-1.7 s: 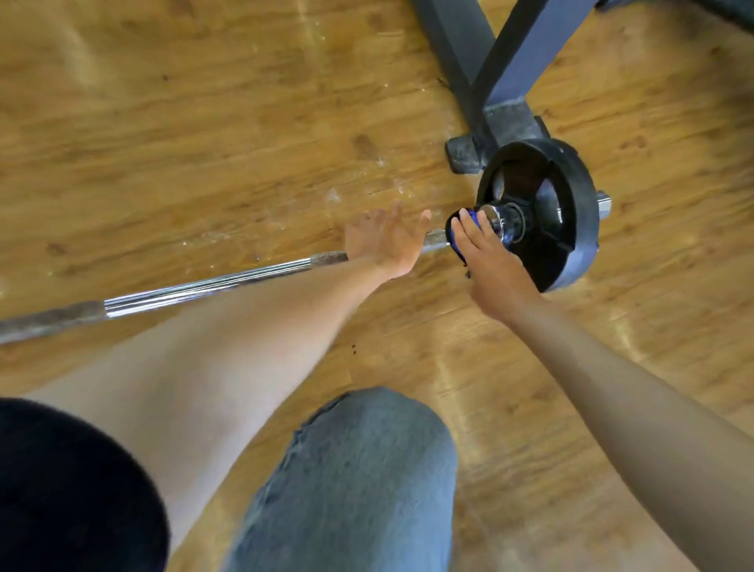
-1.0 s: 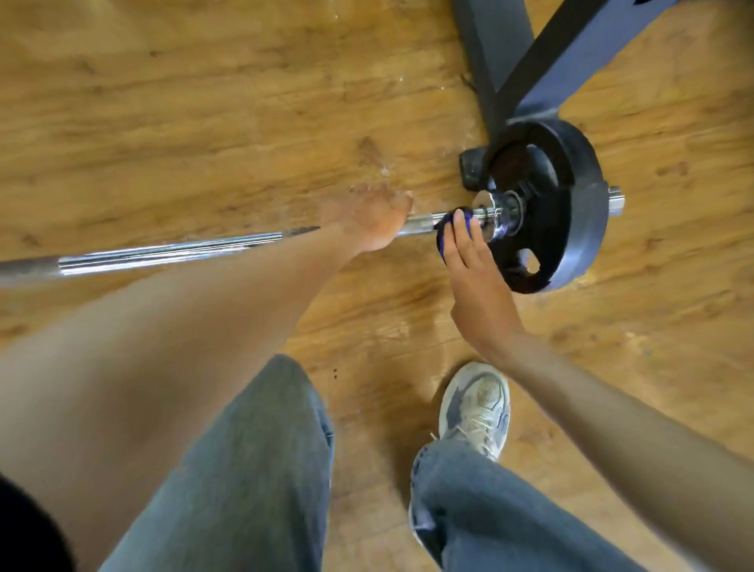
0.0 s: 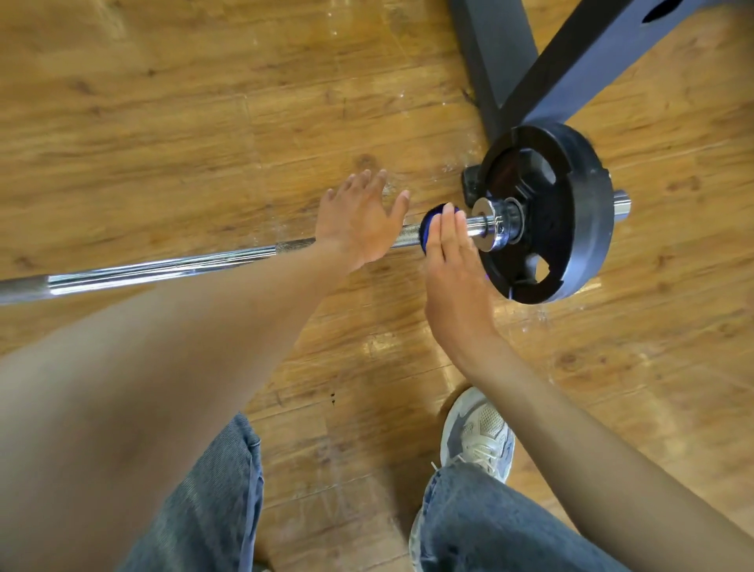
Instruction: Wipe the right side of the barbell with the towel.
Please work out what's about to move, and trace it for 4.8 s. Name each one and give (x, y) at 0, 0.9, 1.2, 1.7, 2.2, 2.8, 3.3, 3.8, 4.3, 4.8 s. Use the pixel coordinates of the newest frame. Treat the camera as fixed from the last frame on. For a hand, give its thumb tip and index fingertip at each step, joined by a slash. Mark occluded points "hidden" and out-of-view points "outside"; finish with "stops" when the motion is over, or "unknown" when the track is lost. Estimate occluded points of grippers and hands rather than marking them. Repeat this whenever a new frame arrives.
small blue towel with black trim: (436, 229) (444, 234) (447, 256) (506, 276) (487, 247) (500, 288) (501, 342) (509, 415) (514, 363) (490, 289)
chrome barbell with black plates: (165, 269) (167, 274) (171, 299) (173, 321) (169, 320) (182, 338) (169, 396) (171, 465) (175, 413) (167, 369)
left hand: (404, 192)/(377, 171) (405, 198)/(376, 177) (411, 224)/(383, 202) (412, 249)/(390, 229) (415, 247)/(388, 222) (419, 287)/(389, 257) (429, 357)/(406, 311) (431, 432)/(412, 374) (419, 355)/(391, 307) (405, 289)/(385, 252)
right hand: (453, 281)/(448, 215) (458, 286)/(457, 220) (467, 287)/(461, 228) (502, 319)/(512, 265) (504, 276)/(501, 228) (519, 317)/(501, 267) (513, 366)/(506, 315) (522, 452)/(529, 402) (512, 406)/(524, 354) (499, 333)/(500, 266)

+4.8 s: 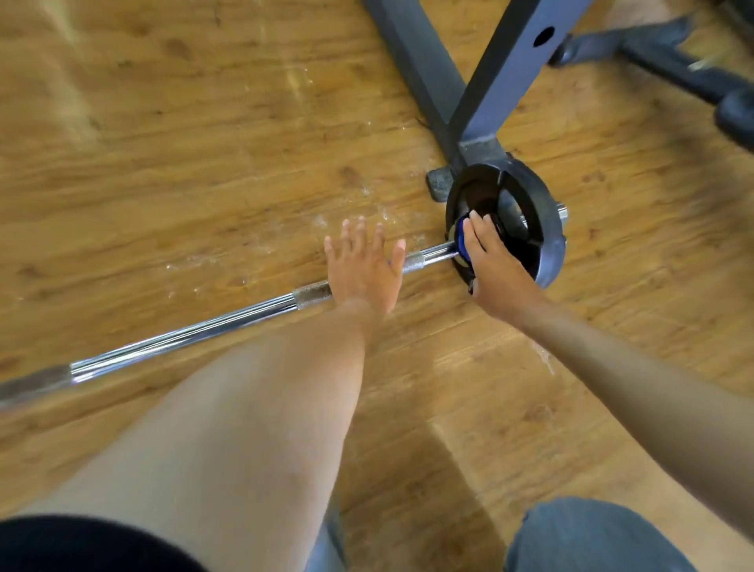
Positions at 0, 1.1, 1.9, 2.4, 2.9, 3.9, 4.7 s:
small blue towel with black trim: (467, 239) (448, 202) (435, 193) (447, 223) (476, 285) (526, 424) (521, 458)
chrome barbell with black plates: (188, 336) (180, 274) (174, 270) (177, 303) (187, 370) outside outside
left hand: (399, 242)/(376, 223) (380, 199)/(353, 211) (381, 199)/(354, 224) (392, 230)/(362, 253) (417, 295)/(383, 276) (457, 447)/(414, 408) (460, 446)/(414, 406)
right hand: (480, 277)/(471, 218) (454, 242)/(456, 189) (448, 218)/(435, 173) (462, 246)/(447, 198) (493, 314)/(484, 260) (538, 450)/(539, 390) (548, 478)/(520, 424)

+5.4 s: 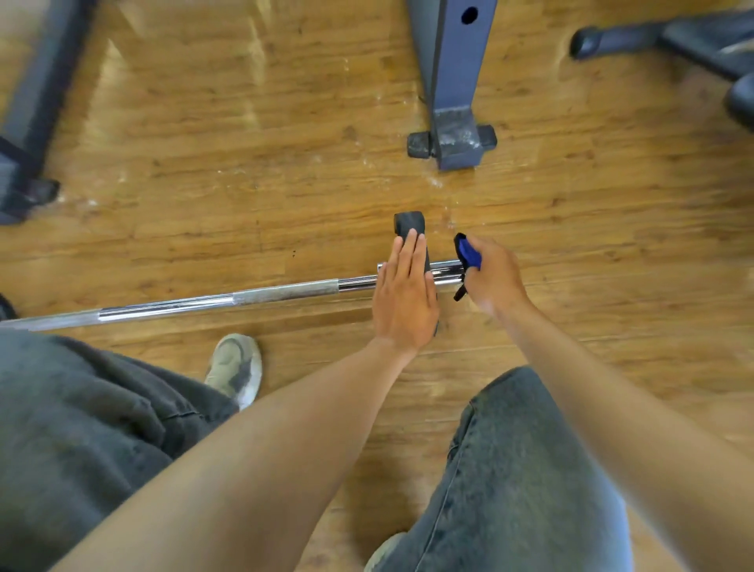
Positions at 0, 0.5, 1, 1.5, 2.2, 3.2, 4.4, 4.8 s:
small blue towel with black trim: (468, 255) (433, 257) (458, 257) (475, 257) (485, 259) (453, 332) (477, 395) (457, 404)
chrome barbell with black plates: (167, 308) (180, 293) (217, 272) (210, 272) (195, 287) (177, 393) (163, 449) (158, 459)
left hand: (424, 269)/(419, 237) (425, 254)/(414, 224) (431, 236)/(417, 209) (428, 236)/(419, 209) (431, 244)/(416, 212) (438, 371)/(424, 320) (417, 461)/(427, 412) (407, 487)/(428, 443)
right hand: (479, 272)/(466, 249) (457, 286)/(441, 248) (462, 280)/(441, 243) (455, 282)/(443, 245) (468, 276)/(453, 256) (443, 368)/(446, 331) (485, 443)/(481, 390) (475, 449)/(461, 406)

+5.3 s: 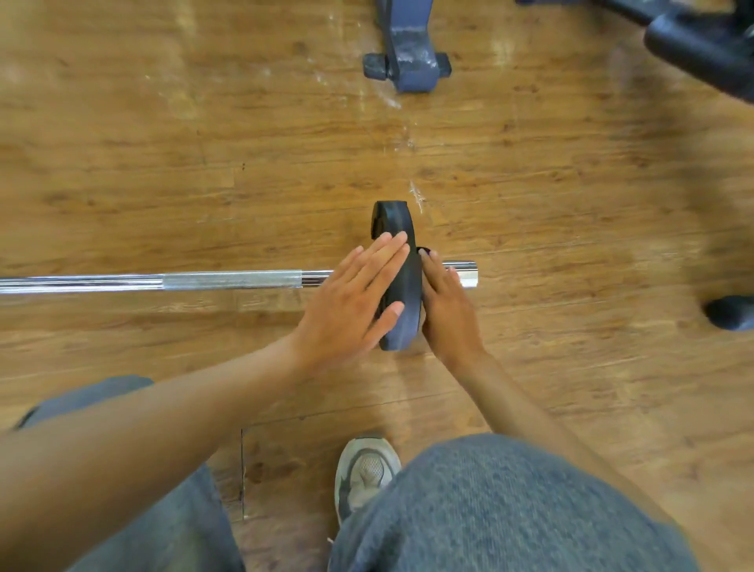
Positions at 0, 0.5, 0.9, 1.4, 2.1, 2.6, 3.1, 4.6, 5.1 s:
small blue towel with black trim: (424, 256) (419, 211) (434, 179) (423, 140) (392, 87) (382, 61) (390, 51) (387, 45) (393, 43)
chrome barbell with black plates: (80, 284) (106, 233) (113, 179) (108, 132) (123, 77) (129, 58) (129, 31) (122, 31) (124, 38)
left hand: (398, 298)/(400, 245) (415, 244)/(410, 196) (408, 185)/(401, 138) (402, 135)/(395, 96) (379, 76)/(371, 41) (355, 11)/outside outside outside (362, 10)/outside
right hand: (433, 302)/(424, 256) (425, 256)/(418, 211) (436, 213)/(431, 179) (435, 181)/(424, 145) (410, 126)/(394, 82) (382, 95)/(377, 55) (400, 98)/(381, 43) (378, 66)/(360, 23) (384, 74)/(366, 28)

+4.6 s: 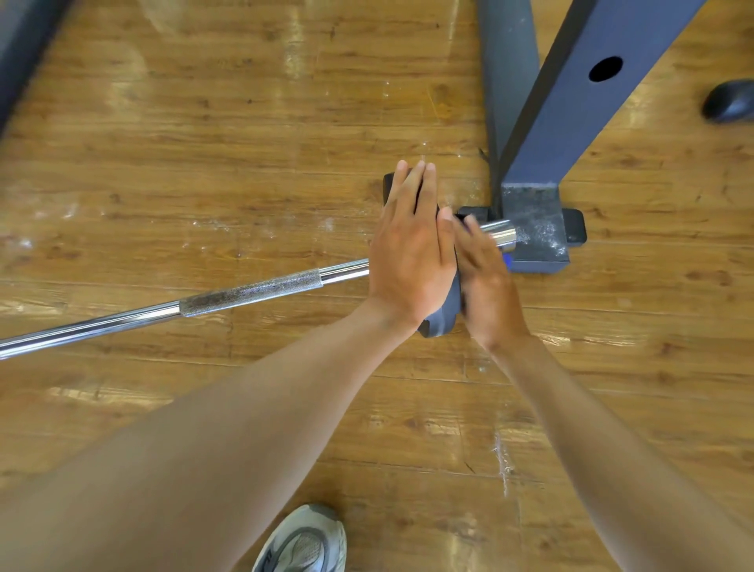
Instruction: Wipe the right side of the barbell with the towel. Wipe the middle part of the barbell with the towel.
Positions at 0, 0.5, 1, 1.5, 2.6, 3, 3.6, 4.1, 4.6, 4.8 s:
small blue towel with black trim: (492, 254) (502, 258) (526, 319) (533, 370) (579, 486) (512, 564) hidden hidden hidden hidden
chrome barbell with black plates: (87, 330) (77, 360) (47, 450) (23, 541) outside outside outside outside outside hidden
left hand: (434, 206)/(420, 172) (459, 267)/(439, 215) (482, 375)/(459, 311) (508, 464)/(485, 389) outside/(409, 496) outside/(105, 491) unknown
right hand: (473, 273)/(455, 223) (481, 290)/(464, 237) (481, 335)/(475, 287) (504, 394)/(485, 344) (615, 543)/(591, 453) outside/(510, 487) unknown

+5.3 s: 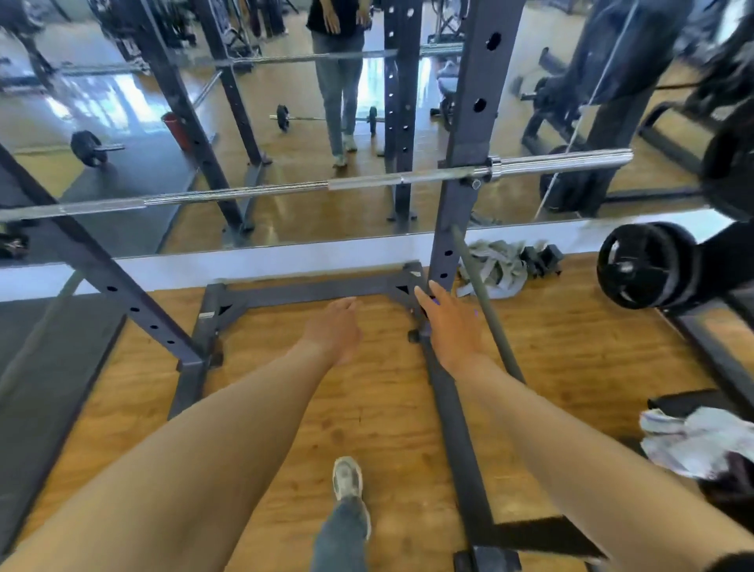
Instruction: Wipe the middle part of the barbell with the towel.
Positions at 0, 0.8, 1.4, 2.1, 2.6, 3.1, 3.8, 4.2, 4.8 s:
small blue towel with black trim: (429, 323) (508, 170) (506, 157) (524, 159) (522, 160) (506, 160) (529, 157) (524, 156) (510, 162)
left hand: (355, 326)/(359, 297) (479, 174)/(486, 158) (496, 180)/(500, 146) (492, 182)/(498, 153) (495, 178)/(500, 146) (494, 177)/(501, 145) (496, 179)/(501, 145) (495, 178)/(501, 143) (492, 184)/(499, 150)
right hand: (446, 331)/(422, 282) (516, 189)/(512, 154) (515, 181)/(510, 154) (528, 178)/(528, 150) (526, 180)/(525, 152) (517, 181)/(512, 152) (528, 180)/(529, 150) (531, 167)/(526, 148) (505, 165)/(509, 157)

